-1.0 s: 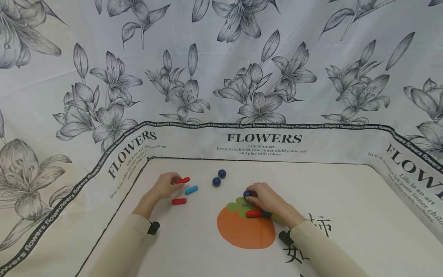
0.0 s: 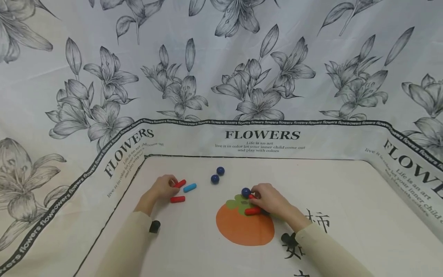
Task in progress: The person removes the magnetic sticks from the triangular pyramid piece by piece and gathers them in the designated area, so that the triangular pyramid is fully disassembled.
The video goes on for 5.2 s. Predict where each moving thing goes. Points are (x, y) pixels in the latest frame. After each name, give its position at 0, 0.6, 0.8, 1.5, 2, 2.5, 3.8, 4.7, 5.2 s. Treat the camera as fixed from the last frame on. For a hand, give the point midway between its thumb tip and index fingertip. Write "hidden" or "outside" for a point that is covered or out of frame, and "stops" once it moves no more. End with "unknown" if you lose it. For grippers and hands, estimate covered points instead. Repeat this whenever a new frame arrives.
dark blue magnetic ball: (246, 192) (239, 198) (239, 199) (239, 200) (239, 199) (237, 191) (234, 179) stops
left hand: (186, 187) (206, 190) (227, 198) (249, 201) (247, 200) (245, 191) (254, 203) (258, 208) (254, 207)
right hand: (257, 199) (253, 202) (253, 202) (255, 205) (255, 205) (256, 206) (270, 204) stops

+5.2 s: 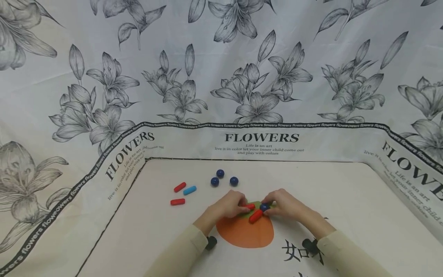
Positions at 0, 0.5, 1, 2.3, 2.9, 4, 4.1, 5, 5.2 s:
red magnetic stick: (248, 207) (210, 197) (201, 198) stops
red magnetic stick: (256, 216) (255, 216) (254, 215) (254, 213) (253, 212) (206, 210) (200, 209) (189, 211) (188, 211)
left hand: (254, 209) (219, 200) (210, 199) (259, 215) (259, 214) (214, 212) (209, 212) (196, 213) (195, 213)

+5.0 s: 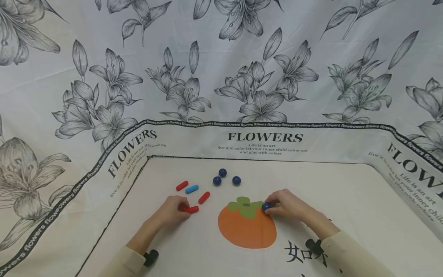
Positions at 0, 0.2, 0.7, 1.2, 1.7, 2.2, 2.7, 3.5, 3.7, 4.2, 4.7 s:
yellow-green magnetic stick: hidden (280, 218) (267, 219) (260, 215) (257, 213) (258, 211) (259, 213) (238, 211) (225, 207) (173, 198) (164, 196)
left hand: (199, 212) (197, 212) (195, 211) (220, 209) (258, 216) (264, 215) (265, 216) (244, 215) (232, 211) (183, 201) (173, 199)

